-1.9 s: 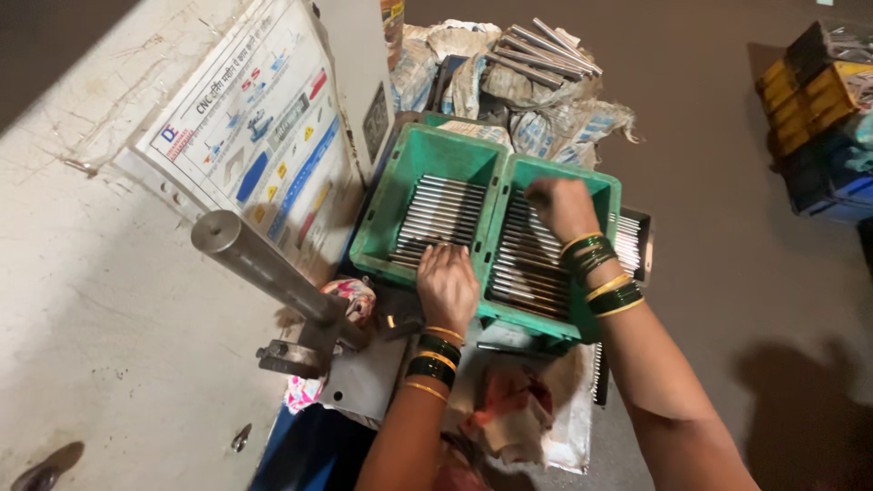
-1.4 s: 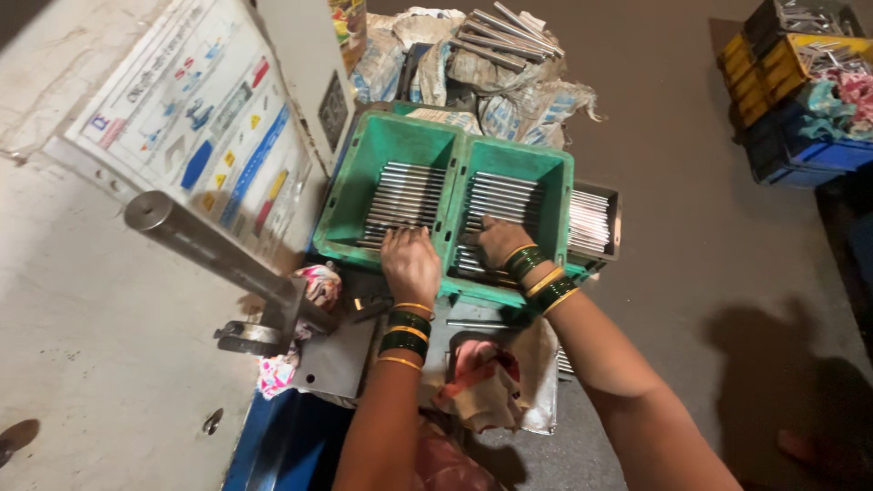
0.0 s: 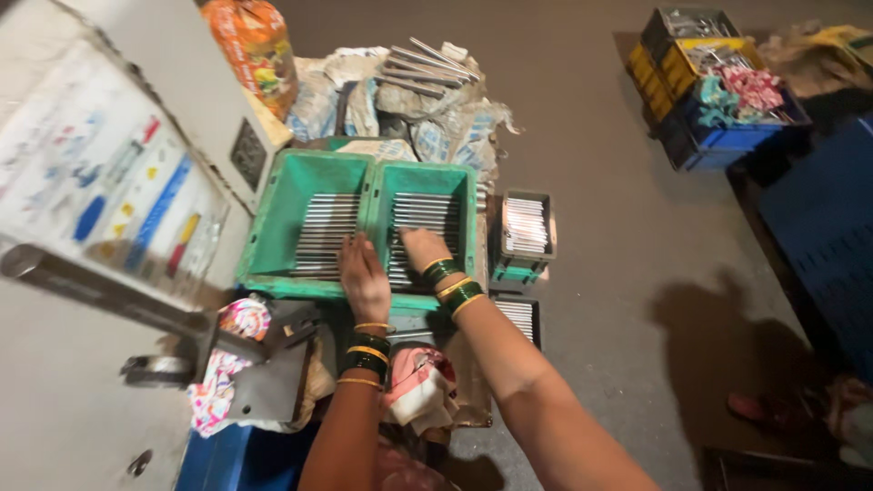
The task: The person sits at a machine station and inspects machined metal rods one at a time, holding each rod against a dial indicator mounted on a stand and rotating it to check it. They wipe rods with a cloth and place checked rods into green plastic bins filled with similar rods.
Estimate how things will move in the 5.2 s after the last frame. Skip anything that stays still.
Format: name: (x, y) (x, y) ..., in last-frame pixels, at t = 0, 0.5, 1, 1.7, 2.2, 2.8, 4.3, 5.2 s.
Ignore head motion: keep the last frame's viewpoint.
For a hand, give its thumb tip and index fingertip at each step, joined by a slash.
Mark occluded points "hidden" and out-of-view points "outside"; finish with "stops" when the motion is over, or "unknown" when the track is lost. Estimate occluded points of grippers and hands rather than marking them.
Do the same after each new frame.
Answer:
metal rod: hidden (380, 296) outside outside outside outside outside outside
left hand: (367, 244)/(362, 234) (370, 331)/(353, 309) outside outside outside outside outside outside
right hand: (409, 246)/(404, 236) (384, 281)/(393, 274) (307, 483)/(318, 457) outside outside outside outside outside

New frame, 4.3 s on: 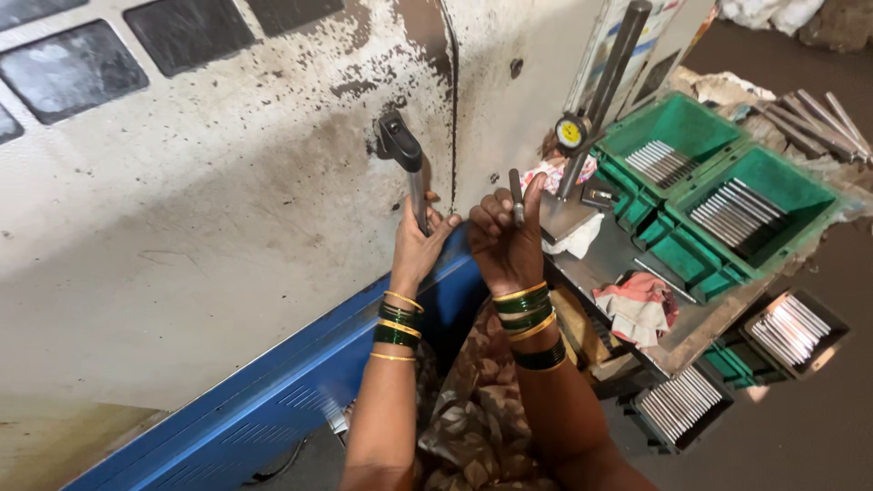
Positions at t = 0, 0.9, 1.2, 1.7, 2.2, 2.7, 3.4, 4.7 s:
metal rod: (517, 199) (542, 205) (532, 208) (539, 213) (502, 222) (509, 232) (575, 188) (514, 51)
white sliding machine door with handle: (225, 191) (236, 178) (242, 173) (251, 169) (251, 173) (248, 180) (290, 159) (309, 92)
left hand: (458, 216)/(433, 199) (461, 214)/(437, 197) (461, 211)/(439, 197) (460, 211)/(441, 198) (459, 209)/(441, 197) (458, 211)/(442, 200) (478, 186)/(460, 182) (436, 169)/(432, 170)
right hand: (546, 182)/(512, 210) (580, 195)/(538, 212) (573, 192)/(538, 210) (542, 194)/(515, 219) (486, 206)/(475, 244) (481, 224)/(476, 233) (566, 176)/(555, 201) (507, 34)/(501, 44)

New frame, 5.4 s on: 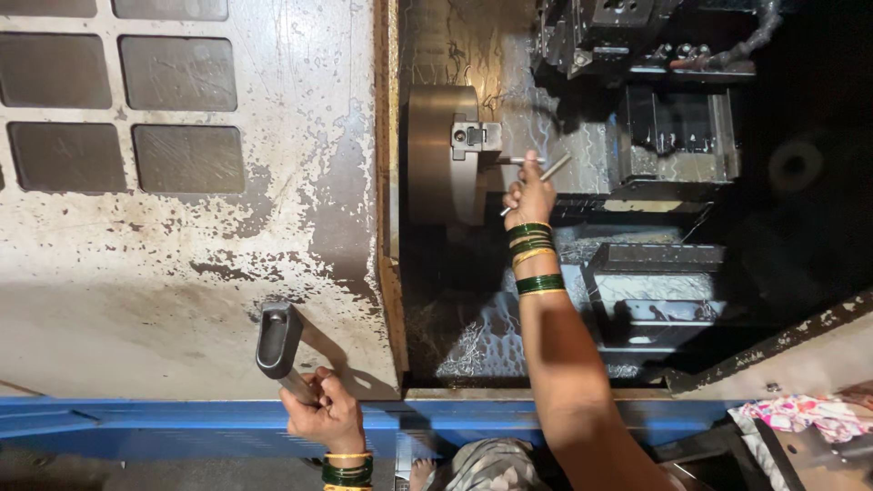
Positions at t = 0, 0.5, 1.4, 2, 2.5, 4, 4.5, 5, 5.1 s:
metal rod: (539, 183) (560, 199) (539, 170) (516, 161) (517, 161) (524, 195) hidden hidden hidden
metal rod: (516, 161) (538, 225) (539, 205) (529, 212) (521, 218) outside outside hidden hidden
white sliding machine door with handle: (184, 211) (200, 213) (188, 216) (184, 217) (195, 221) (173, 276) (341, 285) (455, 307) (463, 311)
left hand: (317, 367)/(314, 379) (321, 371)/(314, 382) (324, 371)/(318, 385) (324, 369)/(317, 385) (326, 373)/(315, 383) (384, 413)/(369, 418) (589, 458)/(579, 459) outside outside
right hand: (535, 154)/(528, 172) (563, 168)/(548, 190) (548, 156)/(525, 173) (513, 185)/(542, 154) (500, 200)/(542, 155) (793, 166)/(806, 182) unknown

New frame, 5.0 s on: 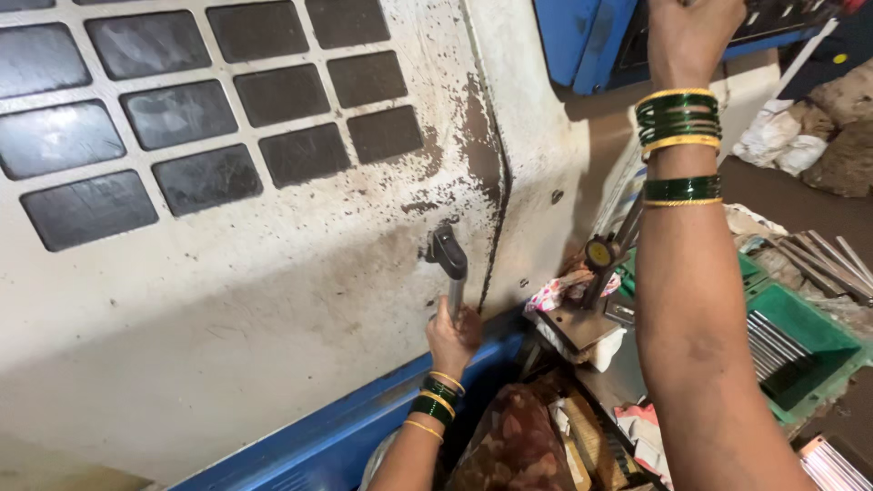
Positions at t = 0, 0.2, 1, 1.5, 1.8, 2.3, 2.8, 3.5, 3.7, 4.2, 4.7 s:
metal rod: (646, 31) (699, 6) (619, 208) (584, 295) (568, 360) (554, 392) (562, 396) (545, 382) (540, 378) (580, 391) (562, 435)
white sliding machine door with handle: (252, 239) (257, 238) (269, 255) (275, 276) stops
red and white cloth: (644, 436) (644, 436) (644, 436) (644, 436) (644, 436) (644, 436) (619, 412) (608, 397) (589, 392) (556, 404) (560, 440)
left hand: (469, 310)/(459, 309) (474, 314)/(464, 317) (455, 315)/(441, 319) (454, 358)/(418, 326) (547, 395)/(536, 362) (557, 413)/(554, 407) (562, 418)/(562, 407) (580, 453)/(579, 445) (551, 406)/(553, 406) (564, 419)/(552, 369) (562, 425)/(576, 433)
right hand: outside outside/(691, 6) (637, 62)/(645, 68) (564, 292)/(574, 288) (561, 345)/(563, 336) (595, 437)/(624, 410) (626, 442)/(647, 410) (664, 376)/(635, 361) (671, 407)/(631, 381) (578, 412)/(566, 399) (599, 422)/(572, 432)

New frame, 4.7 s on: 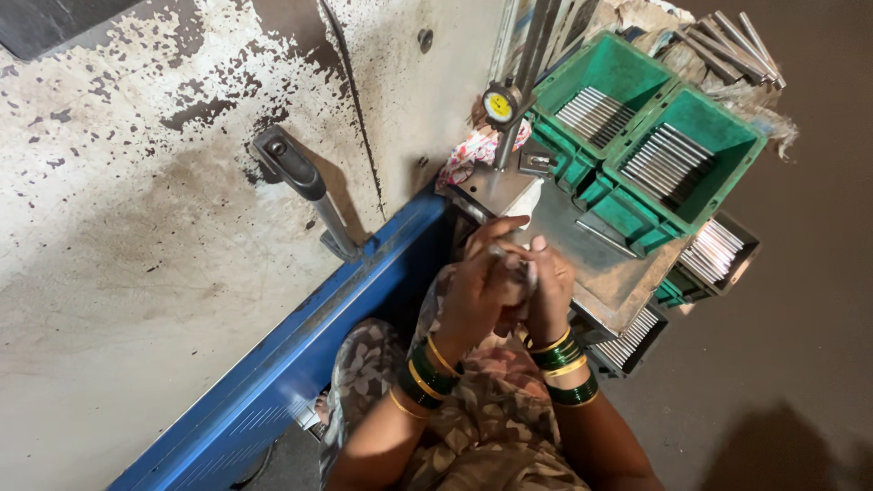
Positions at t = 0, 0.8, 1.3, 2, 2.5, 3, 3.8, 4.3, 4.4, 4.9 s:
metal rod: (516, 262) (429, 250) (427, 257) (469, 252) (565, 182) (600, 165) (557, 174) (570, 187) (551, 195) (559, 183)
red and white cloth: (521, 273) (493, 181) (516, 189) (594, 284) stops
left hand: (515, 255)/(528, 258) (405, 242)/(432, 241) (405, 248)/(429, 247) (474, 246)/(480, 233) (497, 283)/(496, 231) (569, 329)/(576, 304) (544, 345)/(547, 284) (551, 337)/(524, 263) (548, 328)/(516, 253) (533, 362)/(563, 295)
right hand: (544, 242)/(523, 257) (490, 179)/(495, 152) (503, 204)/(516, 181) (486, 281)/(484, 251) (520, 193)/(520, 182) (614, 177)/(594, 166) (549, 185)/(536, 166) (513, 161)/(529, 147) (502, 163)/(518, 151) (518, 183)/(518, 170)

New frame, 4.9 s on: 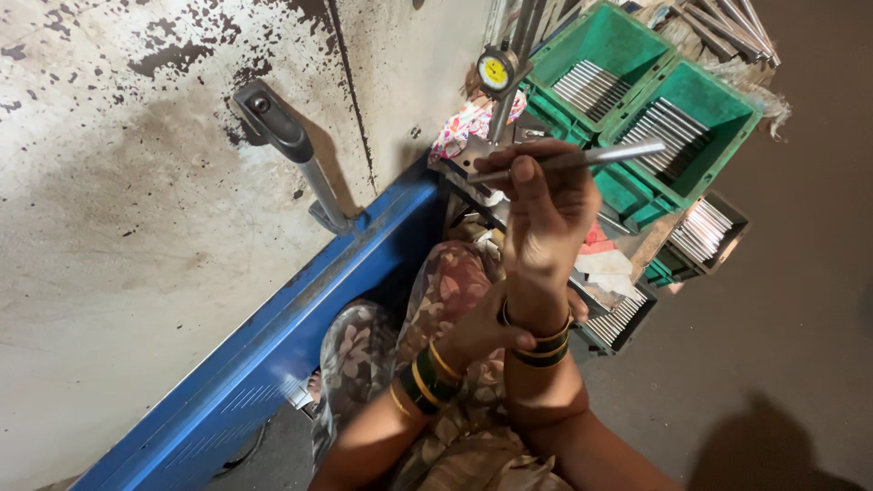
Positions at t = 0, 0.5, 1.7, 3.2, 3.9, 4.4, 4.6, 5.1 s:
metal rod: (567, 161) (583, 170) (514, 196) (530, 177) (532, 173) (533, 171) stops
left hand: (537, 343)/(566, 276) (559, 332)/(565, 303) (507, 217)/(507, 207) (520, 204)/(519, 194) (520, 203)/(518, 196) (520, 203)/(516, 194) stops
right hand: (525, 161)/(525, 147) (523, 160)/(535, 146) (511, 199)/(519, 198) (521, 185)/(527, 175) (520, 181)/(528, 176) (518, 181)/(527, 177) (518, 182)/(526, 176) (514, 178)/(522, 172)

